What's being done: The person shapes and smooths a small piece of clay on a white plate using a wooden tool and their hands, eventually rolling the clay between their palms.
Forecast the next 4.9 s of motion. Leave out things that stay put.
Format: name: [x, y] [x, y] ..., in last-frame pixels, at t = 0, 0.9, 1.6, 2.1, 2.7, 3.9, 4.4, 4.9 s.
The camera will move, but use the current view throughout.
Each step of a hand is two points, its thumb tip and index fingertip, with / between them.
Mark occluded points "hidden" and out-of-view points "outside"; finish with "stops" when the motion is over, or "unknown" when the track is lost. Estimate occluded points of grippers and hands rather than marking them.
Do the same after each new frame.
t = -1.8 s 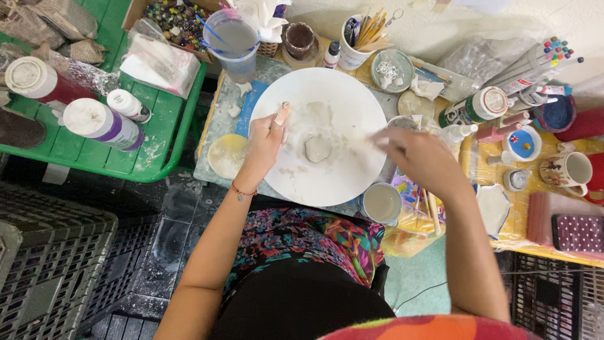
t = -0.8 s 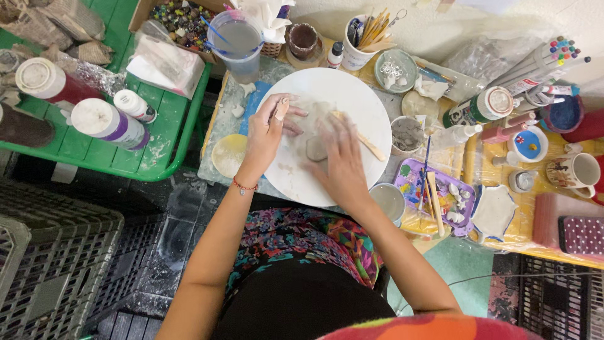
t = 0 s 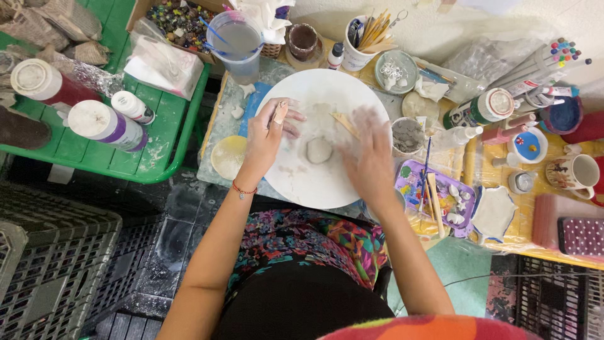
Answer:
wooden modeling tool: [351, 129] [348, 159] [335, 150] [339, 144] [358, 131] stops
flattened gray clay disc: [319, 149] [319, 149] [314, 148] [315, 139] [322, 140] [344, 186] [336, 183] [341, 181]
left hand: [284, 105]/[295, 103] [284, 104]/[296, 104] [280, 94]/[293, 97] [279, 96]/[289, 97] [319, 155]/[318, 152] [339, 198]/[333, 186] [326, 191]/[325, 162] [269, 152]/[276, 186]
right hand: [340, 146]/[359, 112] [368, 169]/[358, 161] [348, 161]/[334, 153] [339, 149]/[345, 142] [365, 144]/[370, 138] [358, 178]/[348, 178] [356, 177]/[356, 164] [343, 185]/[363, 154]

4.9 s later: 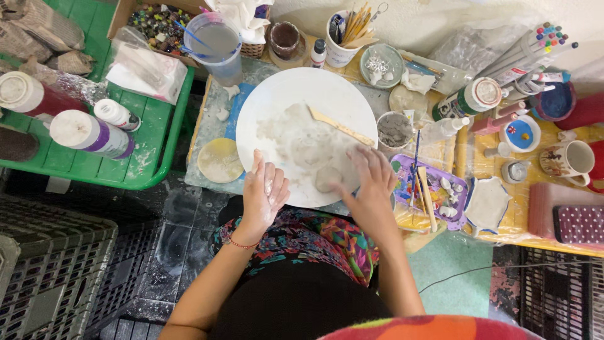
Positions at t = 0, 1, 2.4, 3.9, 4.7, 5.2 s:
rounded gray clay lump: hidden hidden hidden hidden [282, 158] [303, 176]
left hand: [255, 153]/[263, 188] [270, 160]/[274, 191] [308, 176]/[302, 129] [288, 164]/[323, 105] [235, 113]/[287, 96] [276, 134]/[325, 113]
right hand: [331, 184]/[349, 151] [308, 166]/[317, 126] [318, 200]/[339, 132] [363, 149]/[374, 80] [298, 190]/[326, 163] [287, 192]/[321, 152]

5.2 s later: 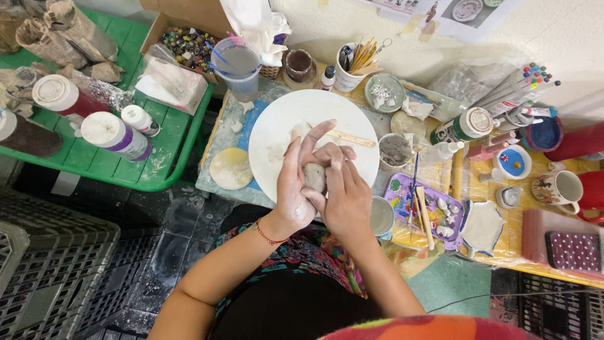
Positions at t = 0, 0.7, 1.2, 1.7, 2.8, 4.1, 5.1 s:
rounded gray clay lump: [314, 177] [315, 179] hidden hidden [305, 98] hidden [289, 148]
small gray clay piece: hidden [341, 187] [351, 193] [360, 198] hidden hidden hidden
left hand: [293, 138]/[335, 124] [295, 140]/[323, 132] [323, 100]/[315, 87] [327, 120]/[322, 101] [328, 184]/[332, 134] [246, 151]/[264, 162] [267, 153]/[291, 167]
right hand: [299, 191]/[330, 157] [355, 180]/[340, 191] [383, 184]/[375, 203] [370, 188]/[359, 188] [315, 209]/[335, 140] [291, 105]/[297, 76] [284, 156]/[293, 148]

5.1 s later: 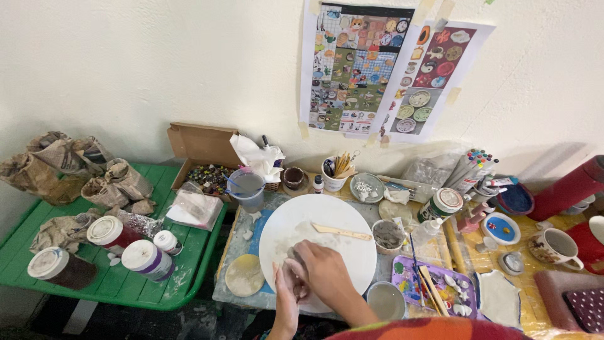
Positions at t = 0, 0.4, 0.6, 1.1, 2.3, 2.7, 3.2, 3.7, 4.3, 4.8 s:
rounded gray clay lump: [294, 255] [300, 268] [302, 273] hidden [305, 225] stops
small gray clay piece: hidden hidden hidden [344, 275] hidden [321, 291] [327, 300] [334, 263] [344, 271] [353, 276]
left hand: [278, 262]/[300, 273] [291, 267]/[300, 259] [293, 259]/[306, 266] [313, 208]/[297, 209] [292, 257]/[305, 282] [299, 261]/[317, 265] [309, 274]/[339, 270] [324, 233]/[350, 221] [330, 246]/[358, 226] [304, 248]/[329, 233]
right hand: [292, 263]/[298, 254] [294, 275]/[304, 277] [325, 263]/[322, 271] [354, 262]/[343, 263] [323, 292]/[336, 252] [321, 301]/[331, 265] [326, 302]/[323, 290] [346, 258]/[367, 223] [311, 273]/[323, 225] [382, 251]/[358, 280]

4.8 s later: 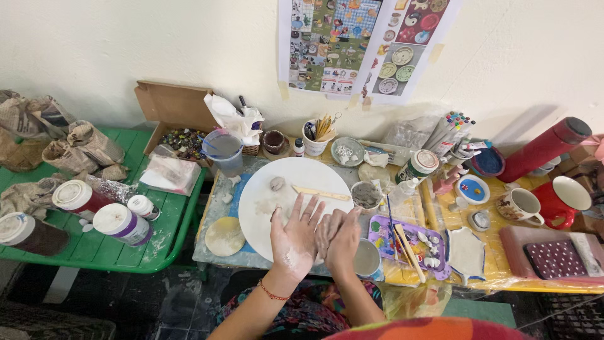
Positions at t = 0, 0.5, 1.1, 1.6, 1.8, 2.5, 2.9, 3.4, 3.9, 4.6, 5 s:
small gray clay piece: [326, 232] [330, 214] [329, 235] [320, 234] [320, 229] [319, 229] hidden hidden hidden [291, 237] [299, 238]
left hand: [278, 208]/[304, 193] [293, 212]/[305, 195] [296, 214]/[309, 199] [298, 217]/[312, 201] [296, 217]/[311, 201] [294, 216]/[311, 200] [287, 216]/[319, 196] [271, 216]/[307, 189] [253, 239]/[274, 187] [252, 218]/[275, 163] [246, 204]/[270, 160]
right hand: [354, 208]/[331, 236] [331, 215]/[336, 201] [342, 221]/[330, 235] [331, 228]/[314, 236] [330, 228]/[316, 223] [317, 231]/[312, 230] [294, 225]/[309, 182] [260, 246]/[270, 189] [295, 234]/[313, 177] [302, 257]/[336, 194] [259, 240]/[304, 194]

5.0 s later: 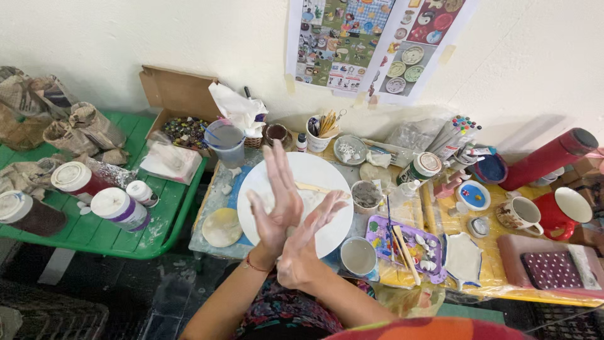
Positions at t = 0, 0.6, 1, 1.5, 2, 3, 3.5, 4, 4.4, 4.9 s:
small gray clay piece: [302, 229] [312, 230] [318, 230] [328, 243] [336, 243] [356, 252] [372, 253] [352, 249] [340, 247] [326, 244]
left hand: [250, 192]/[276, 148] [283, 221]/[301, 168] [282, 199]/[299, 153] [307, 218]/[309, 170] [317, 221]/[322, 177] [338, 249]/[345, 192] [336, 275]/[350, 207] [316, 237]/[347, 192] [301, 208]/[338, 185] [308, 208]/[344, 195]
right hand: [262, 229]/[311, 185] [276, 223]/[298, 168] [330, 227]/[371, 193] [344, 233]/[379, 203] [359, 274]/[392, 222] [372, 271]/[420, 222] [362, 233]/[427, 201] [307, 242]/[345, 197] [302, 244]/[333, 196] [365, 208]/[382, 179]

